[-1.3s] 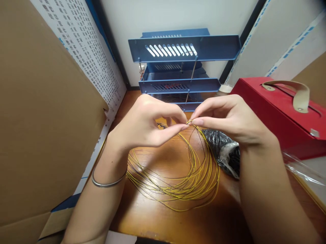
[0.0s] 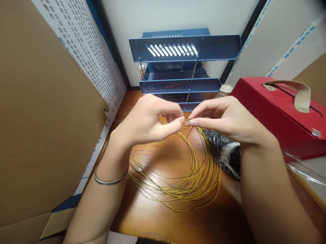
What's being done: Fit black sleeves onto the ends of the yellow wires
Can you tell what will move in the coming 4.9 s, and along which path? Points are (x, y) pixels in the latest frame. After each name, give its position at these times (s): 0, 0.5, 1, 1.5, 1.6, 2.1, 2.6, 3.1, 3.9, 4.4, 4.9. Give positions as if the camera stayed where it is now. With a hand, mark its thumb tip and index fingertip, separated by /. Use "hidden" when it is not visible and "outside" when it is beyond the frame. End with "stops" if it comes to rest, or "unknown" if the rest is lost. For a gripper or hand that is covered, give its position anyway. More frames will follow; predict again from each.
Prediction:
single yellow wire: (190, 138) (192, 140) (194, 143) (163, 124) (163, 118) (167, 105) (159, 94) (171, 105) (170, 101) (180, 99) (164, 104)
small black sleeve: (190, 120) (197, 123) (199, 131) (198, 132) (197, 132) (197, 133) hidden hidden hidden hidden hidden
left hand: (185, 122)/(181, 129) (182, 129)/(174, 123) (211, 112)/(186, 132) (214, 114)/(187, 132) (215, 116)/(186, 132) (207, 101)/(183, 122) (190, 79)/(174, 107) (210, 110)/(185, 128) (207, 112)/(182, 127) (190, 80)/(175, 114) (210, 116)/(183, 131)
right hand: (188, 125)/(188, 123) (191, 121)/(192, 121) (193, 128)/(191, 124) (191, 132)/(188, 128) (190, 134)/(188, 130) (189, 134)/(191, 129) (186, 137)/(187, 135) (187, 129)/(185, 126) (185, 135)/(186, 135) (188, 144)/(188, 146) (187, 137)/(182, 137)

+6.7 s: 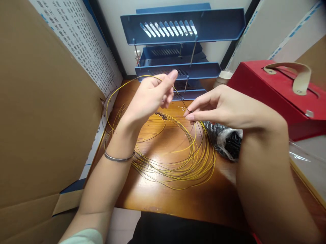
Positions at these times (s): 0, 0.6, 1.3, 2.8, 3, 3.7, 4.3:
single yellow wire: (148, 76) (152, 80) (155, 88) (156, 87) (156, 88) (156, 86) (156, 85)
small black sleeve: (190, 113) (192, 104) (190, 116) (190, 107) (191, 108) stops
left hand: (186, 67)/(170, 95) (191, 72)/(179, 102) (190, 120)/(189, 116) (190, 104)/(189, 107) (193, 107)/(189, 109) (189, 106)/(184, 109) (189, 110)/(184, 110)
right hand: (185, 118)/(185, 120) (185, 112)/(184, 110) (189, 123)/(184, 124) (188, 110)/(187, 110) (187, 112)/(187, 112) stops

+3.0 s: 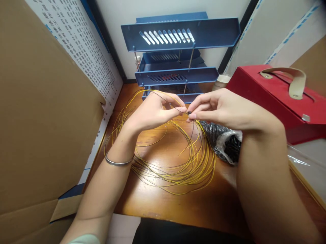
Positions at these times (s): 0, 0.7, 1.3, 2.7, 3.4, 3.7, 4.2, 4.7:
single yellow wire: (155, 93) (155, 91) (155, 90) (160, 87) (166, 91) (168, 96) (170, 97) (176, 101)
small black sleeve: (190, 113) (189, 113) (192, 112) (191, 114) (190, 115) (189, 116) (190, 119) hidden
left hand: (192, 112)/(188, 114) (188, 111)/(183, 113) (188, 115)/(183, 115) (194, 91)/(179, 111) (198, 100)/(181, 117) (198, 110)/(183, 124) (197, 108)/(181, 122) (199, 114)/(186, 125)
right hand: (186, 117)/(186, 116) (187, 119)/(186, 117) (188, 117)/(188, 116) (187, 123)/(187, 119) (188, 122)/(187, 121) (187, 124)/(186, 122) (189, 125)/(188, 126) (190, 124)/(187, 122)

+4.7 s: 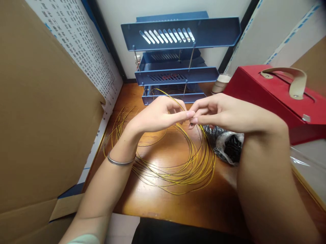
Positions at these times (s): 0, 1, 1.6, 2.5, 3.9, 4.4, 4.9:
single yellow wire: (176, 101) (198, 122) (187, 144) (187, 146) (187, 147) (187, 147) (189, 148)
left hand: (199, 114)/(186, 125) (203, 126)/(190, 138) (191, 139)/(185, 150) (187, 140)/(185, 152) (185, 140)/(182, 152) (186, 140)/(182, 152) (189, 142)/(184, 154)
right hand: (189, 124)/(187, 122) (231, 139)/(234, 137) (189, 148)/(187, 148) (192, 152)/(189, 148) (192, 152)/(191, 151) (191, 152)/(191, 150) (193, 147)/(192, 155)

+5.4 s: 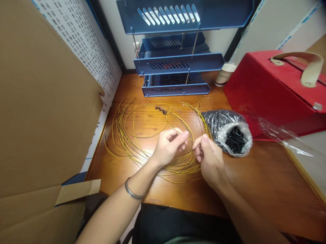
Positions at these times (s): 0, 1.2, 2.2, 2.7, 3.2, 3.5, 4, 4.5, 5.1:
single yellow wire: (192, 140) (196, 144) (207, 185) (219, 172) (218, 170) (218, 169) (215, 169) (214, 168) (212, 173)
left hand: (191, 132)/(185, 146) (136, 194)/(141, 203) (193, 181)/(194, 158) (174, 127)/(171, 126) (171, 123)/(170, 123) (170, 122)/(170, 124) (170, 123)/(170, 124) (176, 132)/(173, 129) (181, 169)/(173, 156)
right hand: (200, 136)/(195, 149) (234, 76)/(213, 83) (214, 171)/(221, 191) (205, 108)/(208, 105) (197, 106)/(200, 104) (196, 108)/(199, 105) (193, 105)/(196, 102) (192, 101)/(195, 99) (189, 110)/(184, 107)

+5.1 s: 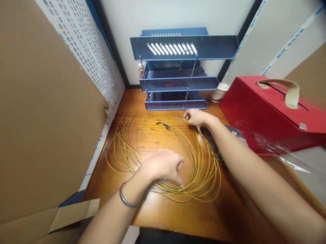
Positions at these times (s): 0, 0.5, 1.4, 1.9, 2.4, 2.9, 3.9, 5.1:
bundle of yellow wires: (176, 190) (175, 190) (175, 189) (174, 188) (175, 189) (151, 179) (178, 191) (174, 189)
left hand: (185, 186)/(176, 171) (182, 146)/(177, 147) (182, 121)/(182, 121) (174, 116)/(175, 117) (173, 125)/(173, 120) unknown
right hand: (190, 124)/(185, 121) (183, 126)/(182, 121) (191, 128)/(186, 123) (194, 130)/(188, 125) (193, 130)/(189, 126) (192, 129)/(188, 125) (181, 135)/(177, 135) (183, 140)/(181, 140)

